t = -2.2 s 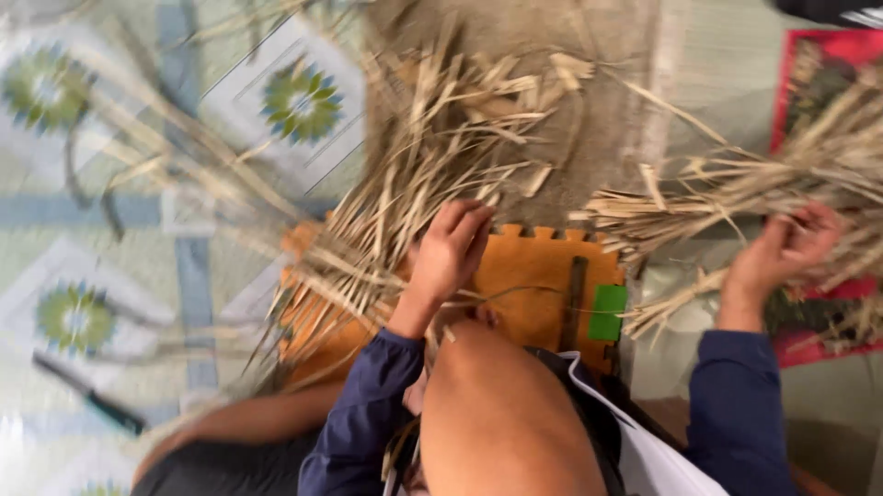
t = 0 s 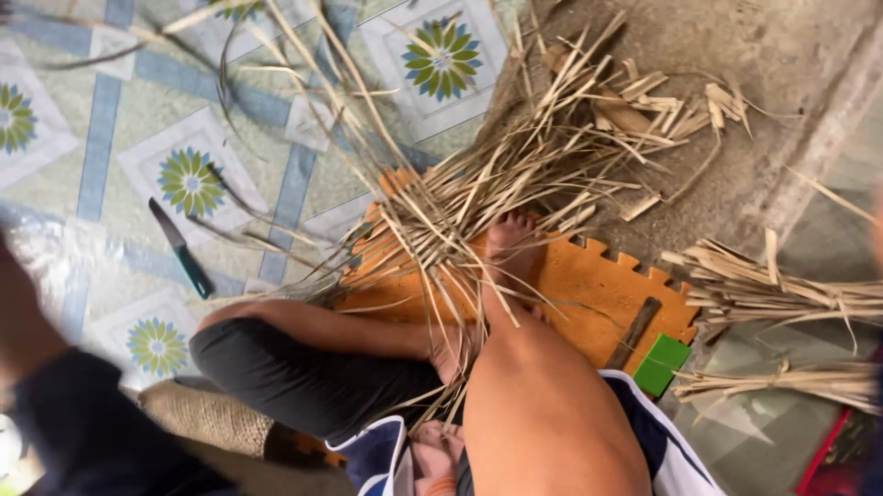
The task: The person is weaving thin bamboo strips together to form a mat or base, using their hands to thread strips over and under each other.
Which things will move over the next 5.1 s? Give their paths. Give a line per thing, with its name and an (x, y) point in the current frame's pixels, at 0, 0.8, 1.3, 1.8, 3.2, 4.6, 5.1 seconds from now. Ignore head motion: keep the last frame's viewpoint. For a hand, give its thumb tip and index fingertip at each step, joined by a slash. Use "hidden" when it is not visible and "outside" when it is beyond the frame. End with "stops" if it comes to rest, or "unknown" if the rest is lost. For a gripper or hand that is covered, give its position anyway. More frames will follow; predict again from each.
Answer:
long thin bamboo strip: hidden (407, 214) (476, 182) (489, 196) (457, 278) (499, 149) (490, 222)
left hand: outside/(1, 189) (411, 219)/(418, 221) (422, 289)/(421, 287) (310, 363)/(304, 362) (348, 285)/(326, 243) (326, 278)/(335, 277) (209, 313)/(223, 313)
right hand: (798, 172)/(826, 140) (406, 212)/(407, 204) (532, 83)/(532, 83) outside (495, 132)/(497, 127) (613, 54)/(621, 48) unknown

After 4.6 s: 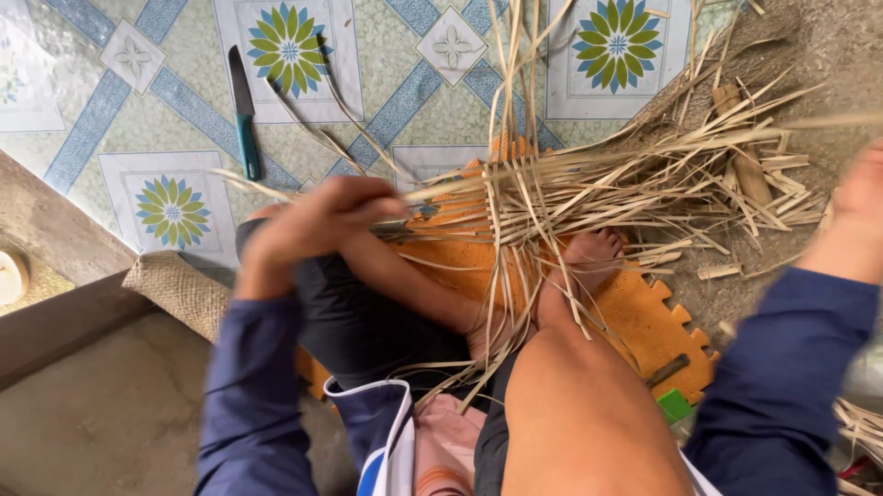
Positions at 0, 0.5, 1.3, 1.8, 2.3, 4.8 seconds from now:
knife with teal handle: (244, 114) (244, 114) (244, 114) (277, 87) (505, 178) (222, 140)
long thin bamboo strip: (621, 149) (575, 219) (519, 193) (557, 113) (559, 115) (451, 243)
left hand: (398, 214)/(403, 216) (262, 206)/(273, 211) (399, 121)/(400, 105) (288, 105)/(294, 112) (491, 205)/(500, 214) (379, 118)/(385, 115)

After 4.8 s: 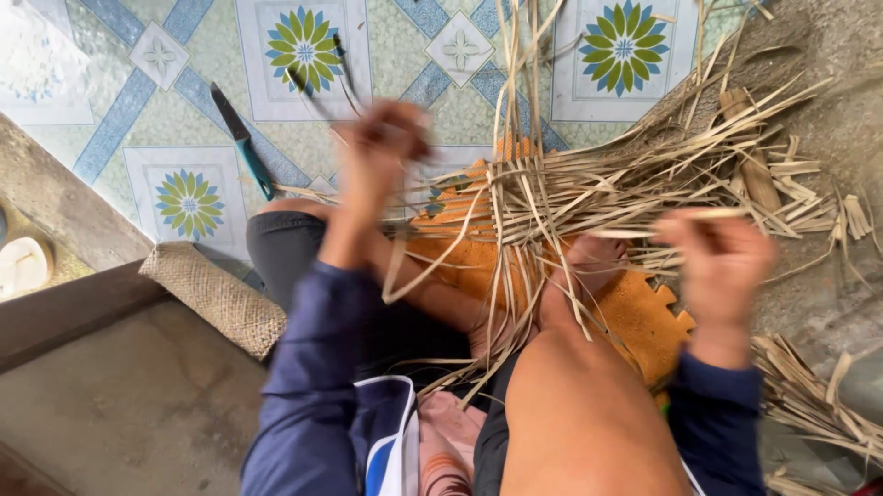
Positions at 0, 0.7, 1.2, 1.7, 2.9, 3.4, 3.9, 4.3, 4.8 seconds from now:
long thin bamboo strip: (462, 241) (554, 207) (617, 184) (669, 155) (535, 143) (541, 154) (530, 150) (524, 146) (522, 152)
left hand: (397, 116)/(402, 113) (555, 210)/(553, 217) (342, 191)/(346, 213) (422, 162)/(411, 158) (468, 185)/(478, 195) (525, 153)/(525, 162) (515, 156)/(513, 153) stops
right hand: (684, 216)/(691, 215) (561, 195)/(566, 184) unknown

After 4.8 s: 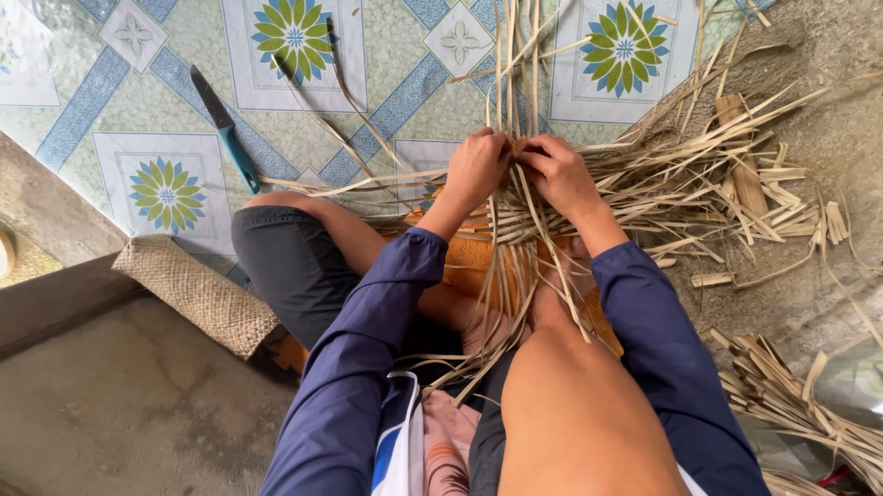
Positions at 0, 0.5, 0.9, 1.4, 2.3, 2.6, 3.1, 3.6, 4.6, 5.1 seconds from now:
left hand: (509, 152)/(502, 154) (504, 154)/(498, 149) (503, 157)/(508, 138) (504, 149)/(505, 155) (505, 163)/(510, 156) (516, 158)/(517, 159) (517, 157)/(518, 157) (511, 153)/(508, 148) (512, 183)/(519, 158) (525, 157)/(522, 149)
right hand: (523, 159)/(516, 156) (522, 147)/(519, 143) (521, 153)/(517, 153) (521, 154)/(516, 153) (517, 145)/(521, 133) (519, 139)/(519, 134) (534, 163)/(523, 152) (526, 156)/(522, 150) (495, 71)/(505, 70) (521, 125)/(530, 121)

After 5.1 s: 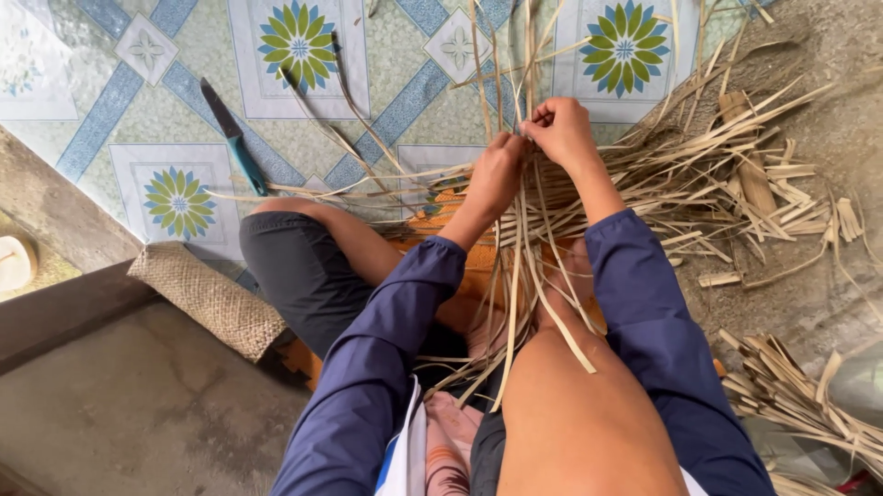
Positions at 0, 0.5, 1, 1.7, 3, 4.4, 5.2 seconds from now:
left hand: (528, 160)/(524, 152) (527, 151)/(524, 148) (524, 156)/(519, 154) (533, 185)/(539, 179) (531, 152)/(523, 149) (508, 166)/(501, 158) (506, 161)/(503, 151)
right hand: (524, 128)/(532, 124) (542, 169)/(539, 141) (543, 146)/(539, 148) (541, 152)/(544, 133) (515, 191)/(513, 183) (519, 168)/(517, 155) (511, 167)/(513, 152)

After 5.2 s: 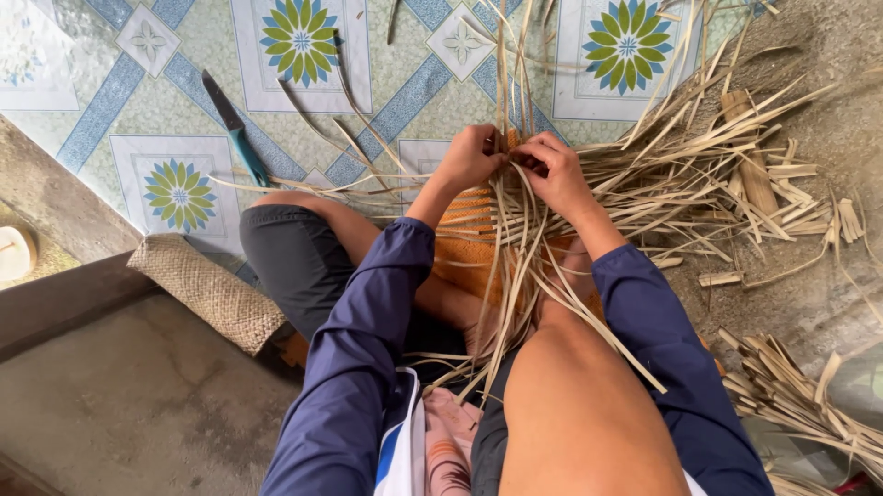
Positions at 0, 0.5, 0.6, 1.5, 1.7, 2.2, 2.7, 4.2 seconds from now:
left hand: (506, 160)/(503, 149) (500, 162)/(505, 158) (504, 156)/(504, 158) (490, 166)/(492, 158) (483, 167)/(491, 163) (488, 169)/(491, 159) (488, 181)/(491, 162) (501, 130)/(503, 102)
right hand: (511, 165)/(513, 150) (516, 149)/(510, 147) (516, 149)/(509, 149) (501, 164)/(499, 159) (502, 156)/(498, 156) (502, 161)/(495, 155) (499, 168)/(498, 160) (479, 234)/(497, 207)

